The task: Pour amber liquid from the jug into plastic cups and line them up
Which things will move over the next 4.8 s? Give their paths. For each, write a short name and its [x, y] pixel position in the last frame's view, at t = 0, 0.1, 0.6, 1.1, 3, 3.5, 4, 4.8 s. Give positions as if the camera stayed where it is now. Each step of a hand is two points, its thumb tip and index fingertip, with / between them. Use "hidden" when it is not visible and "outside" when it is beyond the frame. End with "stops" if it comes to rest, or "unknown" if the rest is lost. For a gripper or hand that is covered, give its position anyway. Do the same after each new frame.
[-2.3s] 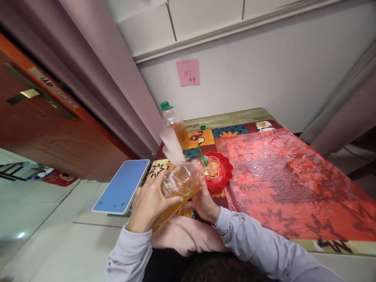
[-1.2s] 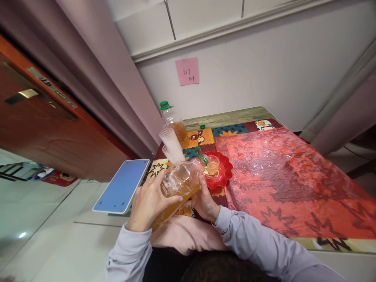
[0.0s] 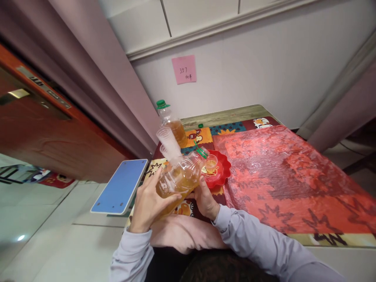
clear plastic jug with green handle: [178, 179] [177, 179] [161, 185] hidden hidden hidden hidden [147, 198]
clear plastic cup: [211, 163] [211, 163] [211, 163] [211, 163] [284, 120] [281, 123] [281, 127] [281, 127]
left hand: [178, 192]/[163, 167] [178, 192]/[161, 167] [166, 200]/[142, 181] unknown
right hand: [202, 176]/[185, 172] [200, 177]/[186, 170] [180, 196]/[178, 175] [213, 173]/[214, 164] [278, 120]/[297, 109] [273, 121]/[292, 113] [242, 114]/[242, 112] [172, 153]/[172, 155]

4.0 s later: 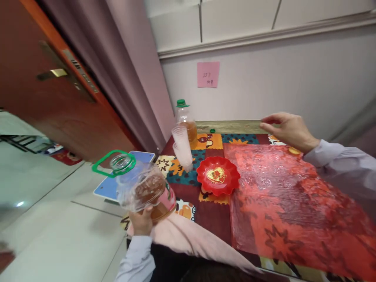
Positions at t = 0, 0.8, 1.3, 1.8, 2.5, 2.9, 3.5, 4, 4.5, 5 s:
clear plastic jug with green handle: hidden [151, 191] [151, 191] [150, 190] [148, 189] [162, 183] [181, 182] [182, 181] stops
clear plastic cup: hidden [185, 159] [184, 160] [215, 164] [218, 167] stops
right hand: [261, 125]/[261, 123] [184, 151]/[183, 153] [185, 150]/[184, 151] [221, 163]/[220, 164] [212, 177]/[213, 169] [173, 209]/[179, 176] [189, 195]/[184, 184] [192, 189]/[185, 183] [194, 188]/[186, 182] [196, 187]/[186, 183]

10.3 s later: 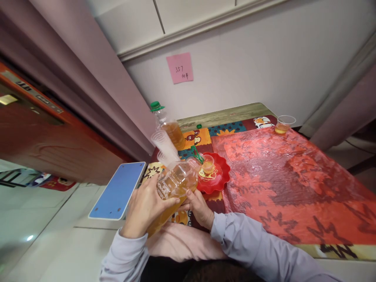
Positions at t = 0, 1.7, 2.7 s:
clear plastic jug with green handle: [175, 186] [151, 188] [152, 189]
left hand: [176, 195]/[166, 174] [159, 200]/[147, 189] [159, 205]/[141, 191]
right hand: [186, 190]/[178, 188] [192, 184]/[194, 187] [226, 168]/[229, 166]

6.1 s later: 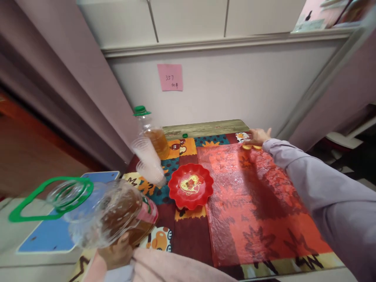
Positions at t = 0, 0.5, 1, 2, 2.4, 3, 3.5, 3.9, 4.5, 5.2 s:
clear plastic jug with green handle: hidden [125, 209] [130, 207] [124, 209] [121, 208] [130, 212] [149, 212] [149, 213] [151, 211] [153, 209]
clear plastic cup: hidden [149, 183] [166, 182] [191, 181] stops
right hand: [243, 141]/[248, 137] [157, 174]/[152, 168] unknown

